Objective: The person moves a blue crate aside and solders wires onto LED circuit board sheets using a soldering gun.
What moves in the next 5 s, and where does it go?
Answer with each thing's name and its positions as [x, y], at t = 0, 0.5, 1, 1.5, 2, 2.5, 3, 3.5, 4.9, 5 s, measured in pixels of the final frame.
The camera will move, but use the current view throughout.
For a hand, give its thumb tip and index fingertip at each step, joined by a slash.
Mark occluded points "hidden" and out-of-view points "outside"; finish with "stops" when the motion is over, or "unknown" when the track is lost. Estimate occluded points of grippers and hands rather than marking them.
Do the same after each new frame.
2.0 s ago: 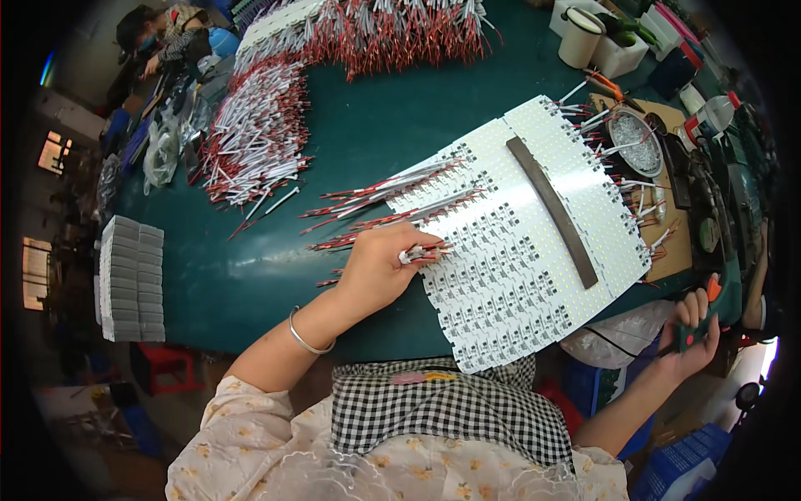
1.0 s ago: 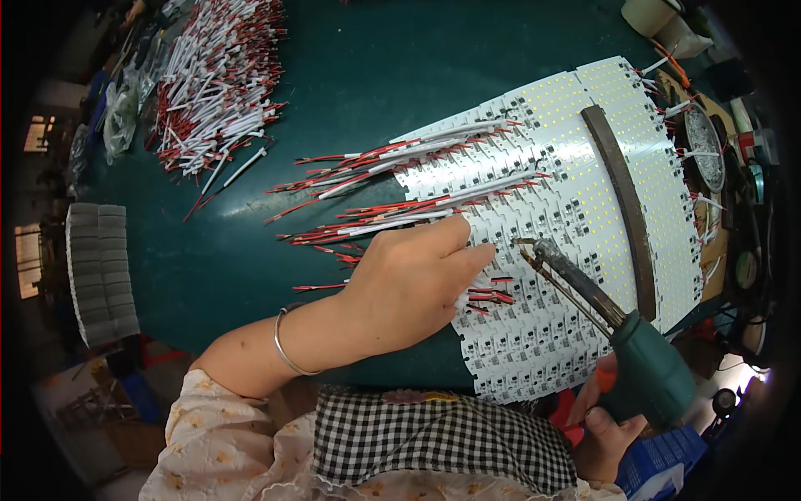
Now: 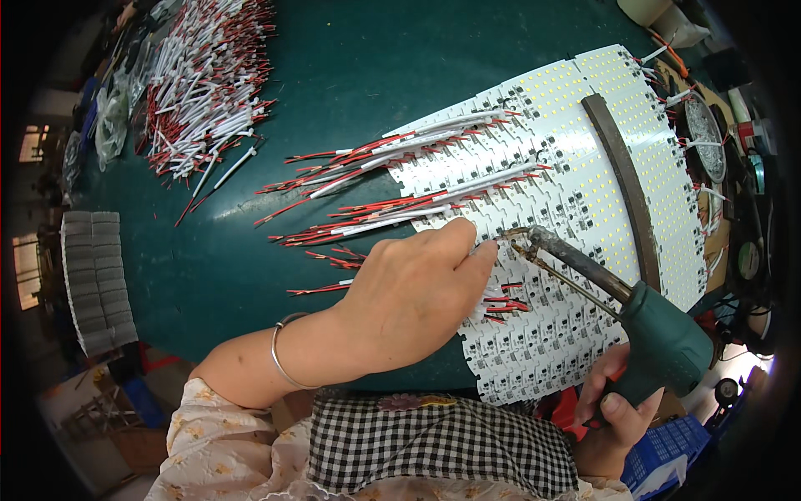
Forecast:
green soldering gun: [651, 321] [639, 316] [643, 328] [639, 328] [640, 321] [668, 327] [648, 350] [628, 348] [677, 335] [677, 334]
small bundle of red and white wires: [486, 301] [489, 301] [488, 303] [485, 298] [488, 295] [489, 295] [456, 297] [458, 298] [479, 277] [477, 277]
left hand: [446, 281]/[488, 250] [452, 278]/[489, 249] [470, 278]/[466, 265] [468, 275]/[463, 269] [467, 275]/[459, 274] [463, 275]/[457, 274] [441, 270]/[489, 253] [455, 275]/[488, 252] [451, 253]/[507, 230] [450, 255]/[507, 231]
right hand: [613, 394]/[618, 358] [602, 390]/[612, 355] [598, 402]/[615, 341] [592, 397]/[612, 340] [599, 401]/[612, 345] [626, 409]/[636, 339] [608, 419]/[619, 359] [588, 414]/[606, 358] [632, 412]/[649, 343] [631, 412]/[647, 343]

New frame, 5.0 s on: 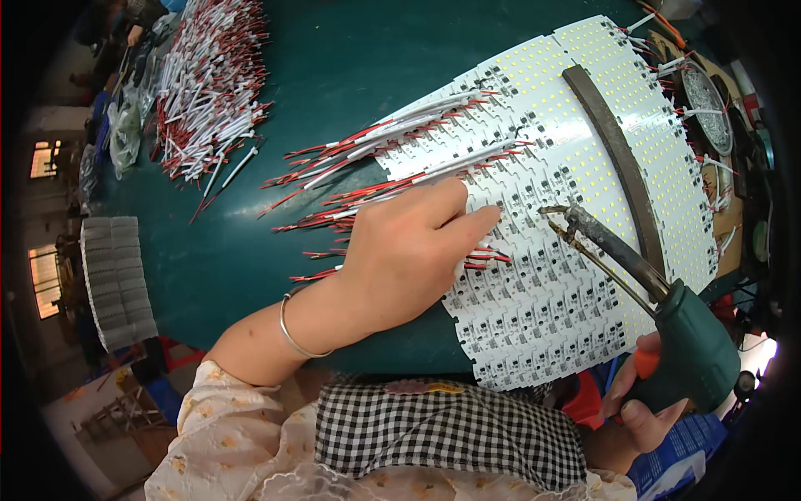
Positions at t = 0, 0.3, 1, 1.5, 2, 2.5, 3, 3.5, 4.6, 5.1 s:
green soldering gun: [683, 318] [674, 318] [645, 308] [664, 314] [657, 338] [640, 334] [639, 338] [701, 324] [671, 320] [652, 308]
left hand: [440, 237]/[492, 211] [439, 251]/[487, 220] [446, 253]/[490, 222] [459, 250]/[484, 222] [438, 244]/[495, 226] [444, 245]/[490, 227] [456, 251]/[488, 230] [450, 250]/[492, 226] [451, 235]/[506, 210] [450, 240]/[507, 209]
right hand: [632, 403]/[653, 328] [624, 402]/[642, 328] [602, 380]/[628, 327] [613, 392]/[633, 326] [607, 409]/[627, 348] [592, 401]/[619, 346] [590, 397]/[623, 340] [645, 407]/[669, 335] [621, 395]/[644, 324] [605, 384]/[631, 335]

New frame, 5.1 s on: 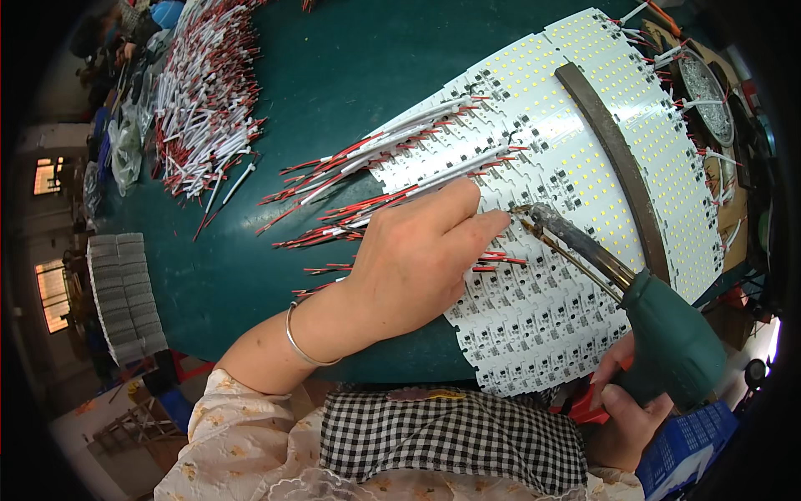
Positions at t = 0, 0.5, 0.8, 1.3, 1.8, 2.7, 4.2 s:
green soldering gun: [656, 311] [696, 312] [690, 329] [656, 331] [692, 329] [700, 318] [662, 303]
small bundle of red and white wires: [476, 261] [478, 261] [466, 253] [473, 265] [478, 274] [487, 234] [502, 243]
left hand: [448, 249]/[503, 217] [451, 250]/[504, 219] [447, 242]/[506, 219] [463, 246]/[506, 228] [473, 253]/[503, 232] [462, 220]/[508, 206] [471, 224]/[512, 210]
right hand: [608, 390]/[635, 338] [637, 396]/[659, 329] [633, 405]/[657, 339] [606, 401]/[632, 349] [627, 408]/[653, 343] [647, 403]/[666, 330] [617, 379]/[641, 328]

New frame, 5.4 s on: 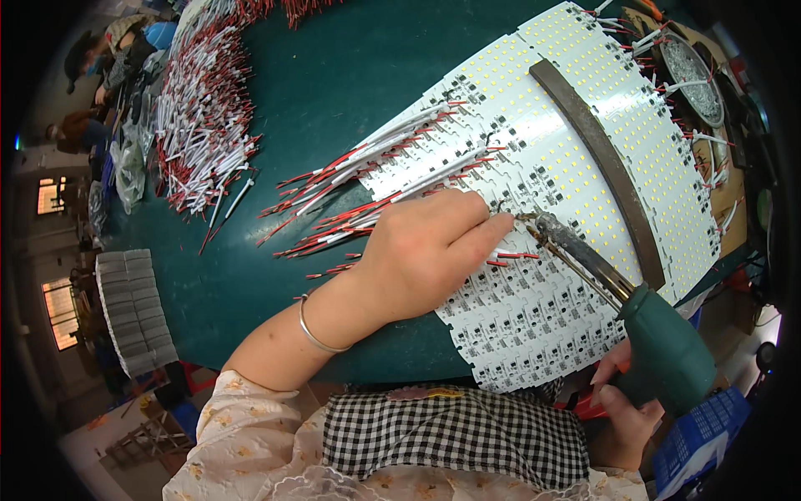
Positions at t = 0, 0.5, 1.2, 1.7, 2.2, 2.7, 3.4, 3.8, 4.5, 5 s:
green soldering gun: [651, 322] [694, 314] [703, 292] [692, 304] [675, 297] [659, 292] [692, 299] [671, 319] [693, 316] [711, 307]
small bundle of red and white wires: [488, 258] [490, 264] [455, 206] [481, 235] [490, 244] [491, 244] [489, 243] [485, 245] [497, 259] [471, 195]
left hand: [465, 239]/[503, 221] [477, 248]/[503, 223] [464, 205]/[485, 177] [455, 224]/[512, 193] [470, 236]/[507, 206] [466, 236]/[514, 202] [465, 230]/[507, 201] [461, 234]/[522, 212] [470, 250]/[520, 214] [475, 196]/[492, 173]
right hand: [606, 390]/[634, 330] [641, 388]/[664, 316] [658, 380]/[677, 302] [643, 386]/[661, 312] [632, 380]/[657, 307] [621, 375]/[639, 310] [645, 379]/[662, 312] [625, 390]/[645, 326] [642, 387]/[662, 325] [661, 387]/[674, 317]

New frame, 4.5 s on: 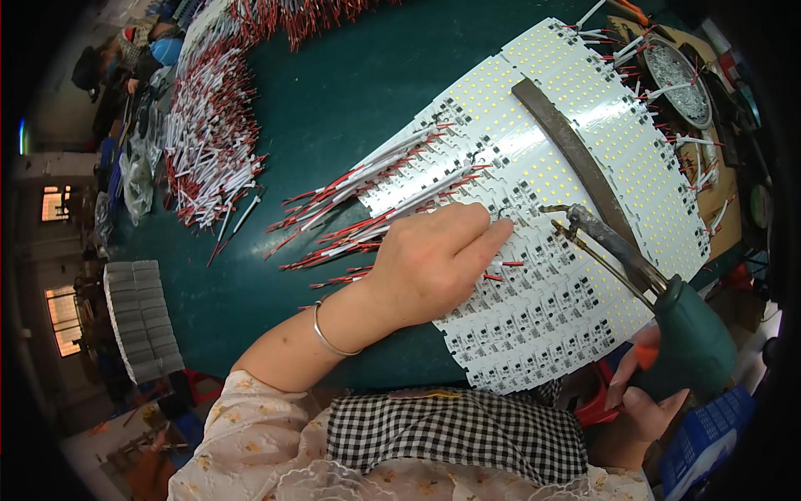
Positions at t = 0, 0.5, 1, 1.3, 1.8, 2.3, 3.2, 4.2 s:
green soldering gun: [682, 316] [700, 306] [697, 297] [692, 289] [672, 274] [682, 271] [660, 308] [704, 325]
small bundle of red and white wires: [486, 268] [458, 210] [496, 231] [503, 234] [501, 234] [502, 236] [509, 246] [487, 237]
left hand: [462, 260]/[505, 226] [462, 211]/[475, 190] [463, 221]/[506, 203] [465, 224]/[506, 206] [466, 222]/[507, 204] [466, 221]/[508, 203] [480, 233]/[513, 215] [472, 240]/[515, 228]
right hand: [632, 387]/[653, 327] [650, 386]/[664, 318] [653, 374]/[667, 311] [648, 370]/[662, 306] [636, 360]/[651, 292] [637, 356]/[653, 295] [619, 380]/[642, 321] [650, 397]/[676, 335]

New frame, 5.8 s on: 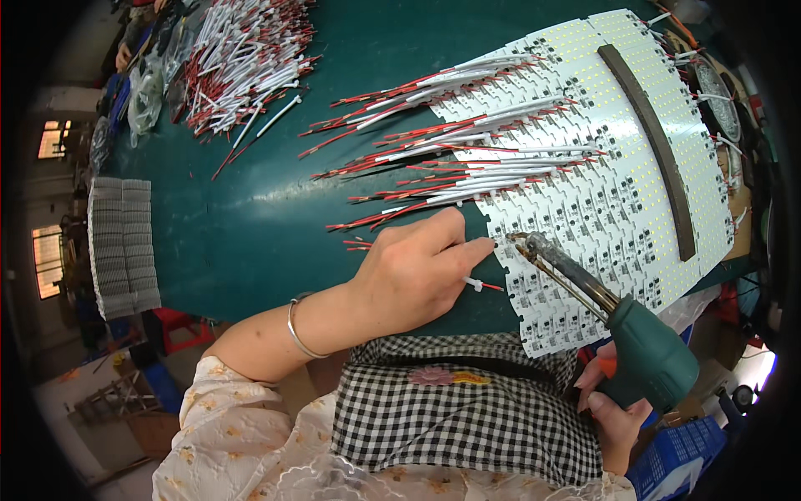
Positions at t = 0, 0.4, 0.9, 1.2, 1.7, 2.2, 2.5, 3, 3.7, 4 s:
green soldering gun: [638, 331] [632, 328] [631, 329] [653, 331] [635, 342] [623, 350] [669, 336] [683, 334] [665, 332] [657, 332]
small bundle of red and white wires: [466, 282] [469, 280] [470, 281] [470, 280] [469, 267] [470, 270] [471, 273] [485, 248] [365, 255] [366, 260]
left hand: [452, 261]/[490, 245] [460, 257]/[491, 242] [461, 259]/[493, 244] [456, 255]/[489, 243] [445, 255]/[491, 251] [447, 256]/[492, 252] [451, 260]/[493, 252] [464, 252]/[503, 218] [467, 241]/[500, 232] [465, 247]/[505, 239]
right hand: [592, 394]/[613, 341] [587, 391]/[608, 336] [583, 389]/[604, 336] [602, 396]/[620, 340] [588, 407]/[606, 361] [570, 409]/[595, 359] [616, 401]/[638, 343] [628, 405]/[648, 341] [616, 399]/[631, 341] [611, 396]/[625, 341]

